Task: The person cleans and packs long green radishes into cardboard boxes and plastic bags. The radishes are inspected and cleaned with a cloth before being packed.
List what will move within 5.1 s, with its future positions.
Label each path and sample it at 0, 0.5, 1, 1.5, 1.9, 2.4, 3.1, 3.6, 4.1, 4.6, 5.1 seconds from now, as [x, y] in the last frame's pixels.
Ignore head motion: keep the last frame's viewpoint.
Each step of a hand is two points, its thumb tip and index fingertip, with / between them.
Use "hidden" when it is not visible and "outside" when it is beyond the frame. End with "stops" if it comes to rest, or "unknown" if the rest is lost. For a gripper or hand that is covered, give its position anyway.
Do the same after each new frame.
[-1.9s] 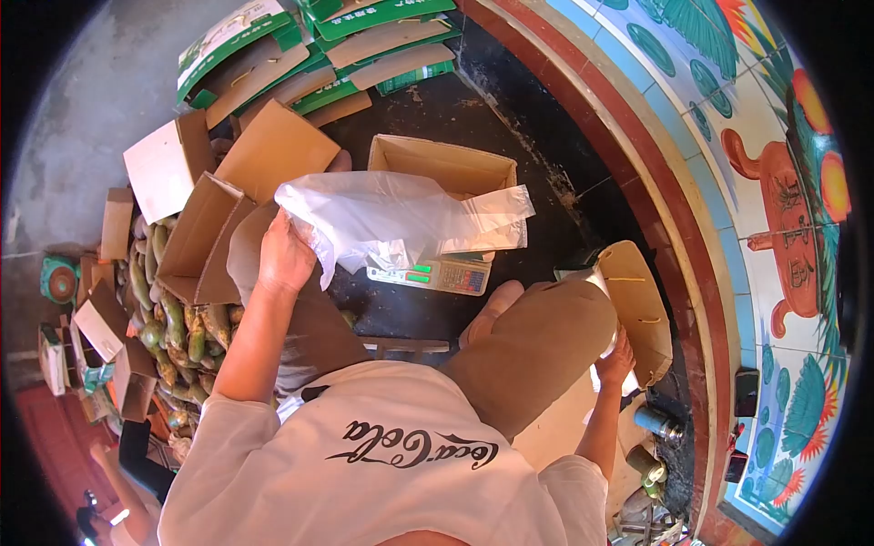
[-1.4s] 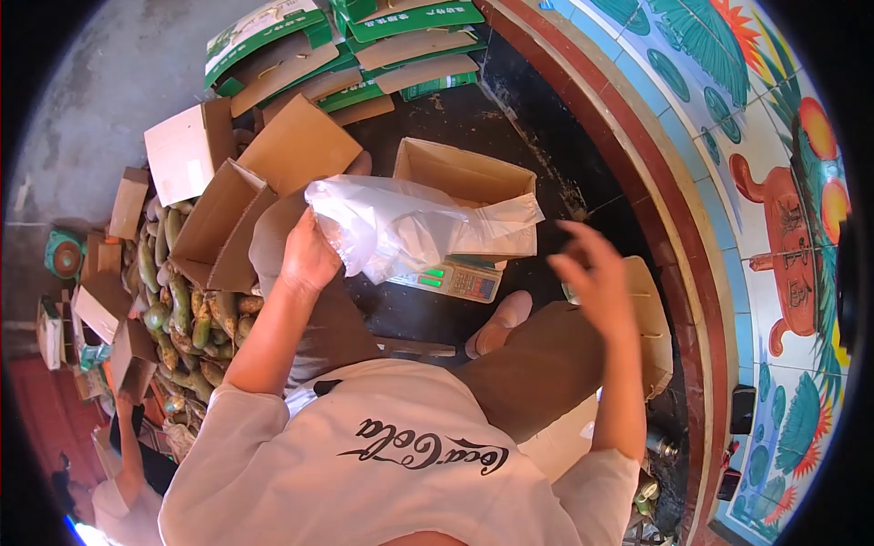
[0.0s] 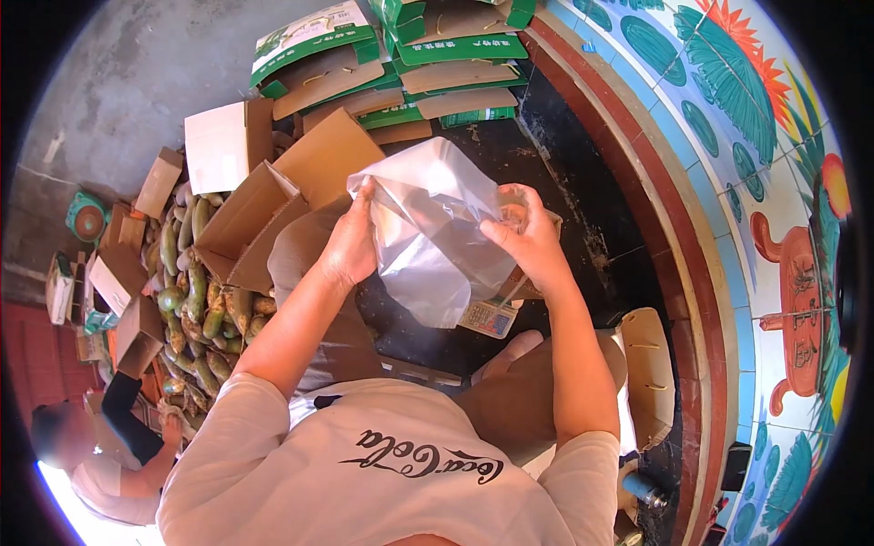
clear plastic bag: [430, 229] [461, 237] [475, 211] [512, 175] [496, 175] [482, 213] [496, 240] [487, 234] [464, 232] [454, 229] [477, 239]
left hand: [368, 178]/[403, 185] [394, 181]/[403, 166] [411, 108]/[428, 112] [422, 65]/[455, 58] [452, 101]/[460, 93] [379, 148]/[373, 138] [488, 227]/[493, 230] [482, 228]/[479, 228] [474, 228]/[474, 229] [469, 230]/[468, 229] [469, 241]/[468, 236]
right hand: [484, 226]/[503, 191] [520, 203]/[520, 202] [548, 179]/[545, 174] [617, 158]/[617, 153] [612, 157]/[610, 153] [549, 201]/[554, 203] [510, 226]/[513, 223] [492, 241]/[500, 237] [488, 239]/[495, 237] [471, 242]/[484, 240] [493, 222]/[494, 224]

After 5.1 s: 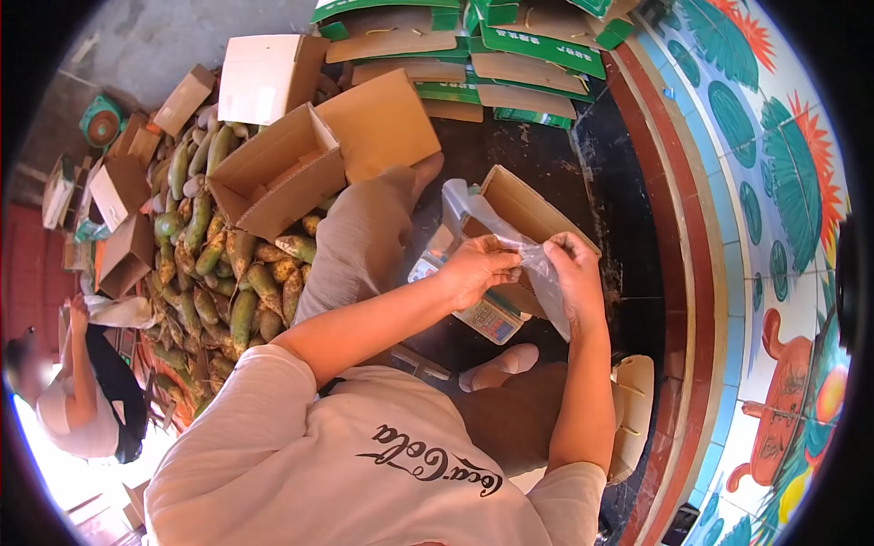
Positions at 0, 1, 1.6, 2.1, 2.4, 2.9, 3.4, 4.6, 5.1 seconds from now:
clear plastic bag: [526, 257] [560, 253] [533, 247] [537, 228] [544, 252] [562, 231] [579, 271] [527, 249] [540, 256]
left hand: [518, 256]/[517, 250] [438, 252]/[444, 241] [488, 177]/[505, 167] [396, 153]/[407, 131] [432, 150]/[442, 120] [461, 216]/[482, 212] [478, 166]/[493, 168] [500, 211]/[509, 194] [483, 181]/[483, 170]
right hand: [547, 244]/[547, 247] [666, 243]/[660, 246] [595, 264]/[608, 252] [659, 311]/[664, 301] [664, 310]/[668, 292] [653, 320]/[648, 312] [708, 324]/[701, 312] [547, 255]/[562, 241] [610, 291]/[615, 290]

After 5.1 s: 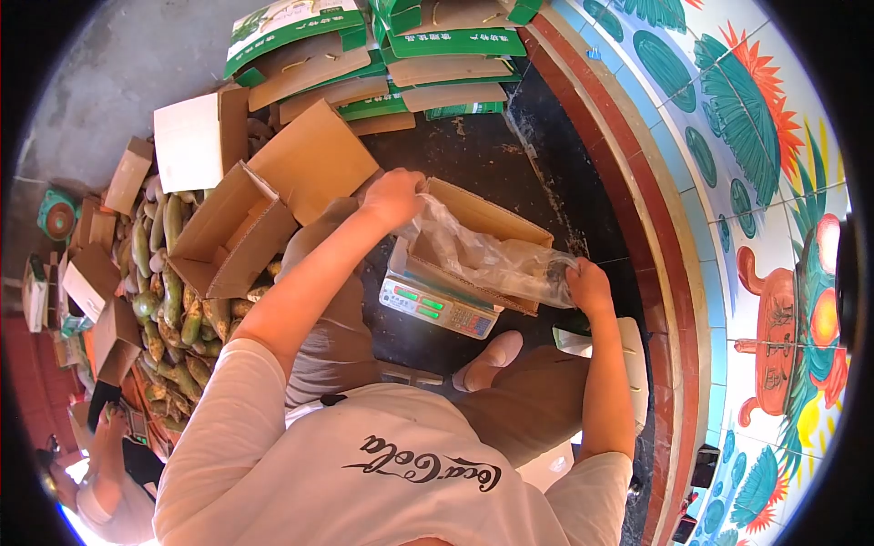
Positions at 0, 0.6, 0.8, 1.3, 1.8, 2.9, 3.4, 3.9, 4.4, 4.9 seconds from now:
clear plastic bag: [492, 257] [508, 259] [508, 256] [469, 239] [492, 246] [453, 230] [482, 236] [488, 214] [677, 263] [626, 265]
open brown cardboard box: [485, 243] [485, 243] [485, 243] [485, 243] [485, 243] [472, 245] [473, 246] [463, 241] [477, 248] [473, 160]
left hand: [419, 200]/[417, 188] [437, 193]/[438, 205] [426, 165]/[438, 193] [415, 192]/[418, 190] [426, 200]/[428, 189] [418, 174]/[417, 175] [422, 169]/[424, 167] [426, 168]/[417, 176] [418, 216]/[413, 206] [397, 150]/[393, 141]
right hand: [570, 270]/[575, 267] [444, 212]/[448, 204] [456, 203]/[458, 211] [476, 212]/[473, 223] [449, 214]/[447, 203] [443, 187]/[437, 193] [440, 190]/[444, 190] [514, 182]/[509, 183] [773, 335]/[786, 342] [688, 273]/[685, 267]

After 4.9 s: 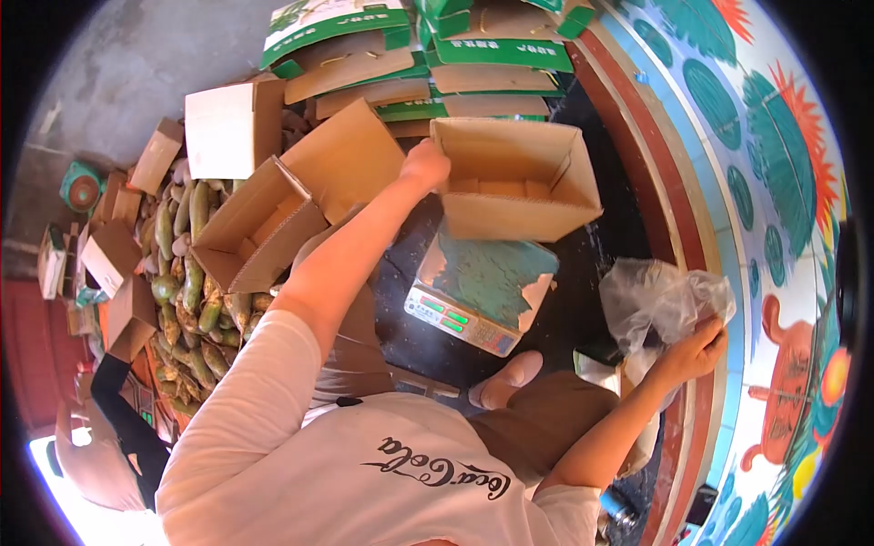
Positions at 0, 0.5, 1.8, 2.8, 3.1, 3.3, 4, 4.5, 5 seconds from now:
clear plastic bag: [658, 307] [619, 295] [621, 313] [643, 323] [596, 315] [555, 271] [500, 293] [498, 263] [495, 266]
open brown cardboard box: [513, 177] [494, 137] [499, 143] stops
open brown cardboard box: [258, 225] [258, 225] [304, 114] [498, 269] stops
left hand: [437, 160]/[433, 151] [463, 150]/[447, 127] [299, 182]/[298, 153] [598, 312]/[604, 210] [550, 201]/[563, 155] [426, 155]/[446, 132] [384, 196]/[411, 208] [489, 240]/[490, 245] [476, 245]/[475, 238]
right hand: [717, 322]/[714, 315] [684, 291]/[678, 290] [692, 302]/[688, 295] [666, 269]/[668, 260] [599, 269]/[635, 208] [628, 325]/[675, 281] [619, 303]/[613, 294] [532, 263]/[533, 259] [534, 268]/[534, 263]

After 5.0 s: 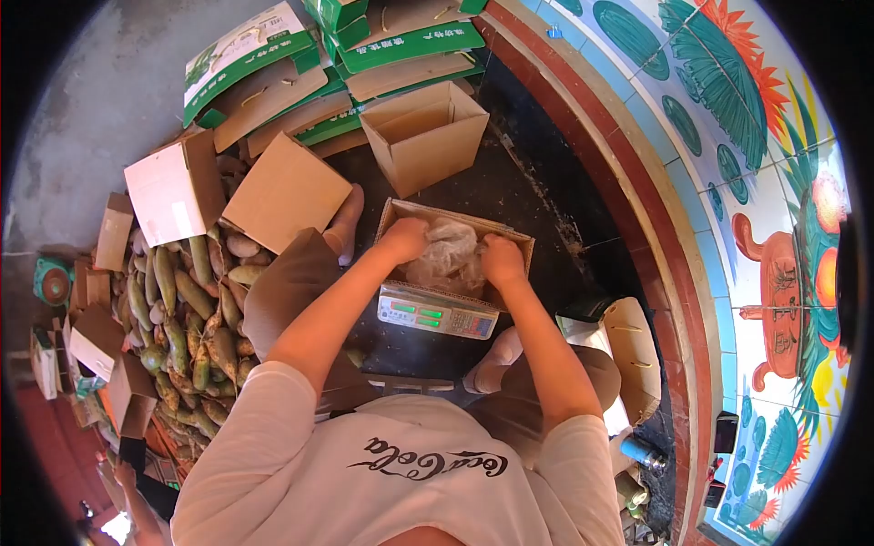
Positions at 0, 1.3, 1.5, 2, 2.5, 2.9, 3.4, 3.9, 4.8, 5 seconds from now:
clear plastic bag: [448, 257] [451, 248] [448, 249] [448, 258] [449, 259] [450, 256] [455, 246] [461, 256] [430, 250] [439, 254]
open brown cardboard box: [455, 251] [455, 251] [455, 251] [455, 251] [449, 265] [450, 260] [453, 254] [459, 258] [430, 255] [439, 258]
left hand: [423, 241]/[422, 234] [364, 234]/[360, 236] [355, 201]/[346, 184] [386, 296]/[393, 288] [368, 302]/[368, 294] [376, 295]/[372, 285] [387, 256]/[373, 230] [384, 263]/[374, 243] [381, 259]/[372, 245] [263, 253]/[246, 233]
right hand: [487, 248]/[487, 243] [537, 269]/[546, 265] [556, 263]/[565, 243] [514, 323]/[514, 321] [511, 335]/[502, 315] [506, 338]/[494, 314] [425, 269]/[417, 262] [419, 264]/[416, 242] [435, 296]/[425, 277] [447, 294]/[439, 279]

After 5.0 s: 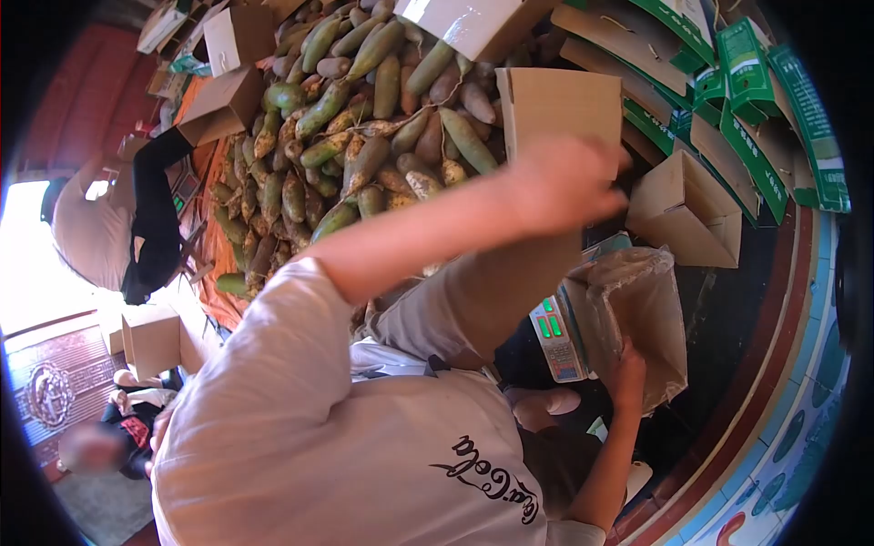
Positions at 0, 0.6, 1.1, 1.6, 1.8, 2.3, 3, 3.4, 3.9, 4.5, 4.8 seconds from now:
stained white cloth: hidden [285, 231] [392, 169] [412, 162] [483, 165] [726, 414] [661, 458] [631, 452] [605, 444] [533, 389] [492, 262]
long green radish: [426, 187] [426, 187] [426, 187] [426, 187] [426, 187] [426, 187] [426, 187] [446, 200] [458, 209] [466, 193] [480, 209]
left hand: [615, 200]/[614, 160] [359, 245]/[352, 234] [371, 205]/[361, 169] [386, 141]/[388, 134] [439, 125]/[450, 115] [483, 148]/[488, 141] [400, 244]/[402, 223] [459, 222]/[469, 208] [458, 239]/[471, 211] [448, 183]/[456, 181] [471, 209]/[474, 213]
right hand: [614, 356]/[621, 340] [618, 349]/[638, 331] [633, 346]/[647, 332] [644, 349]/[653, 335] [646, 318]/[660, 297] [743, 426]/[756, 416] [682, 459]/[688, 457] [649, 449]/[656, 446] [623, 436]/[630, 433] [546, 359]/[553, 346] [503, 283]/[512, 266]

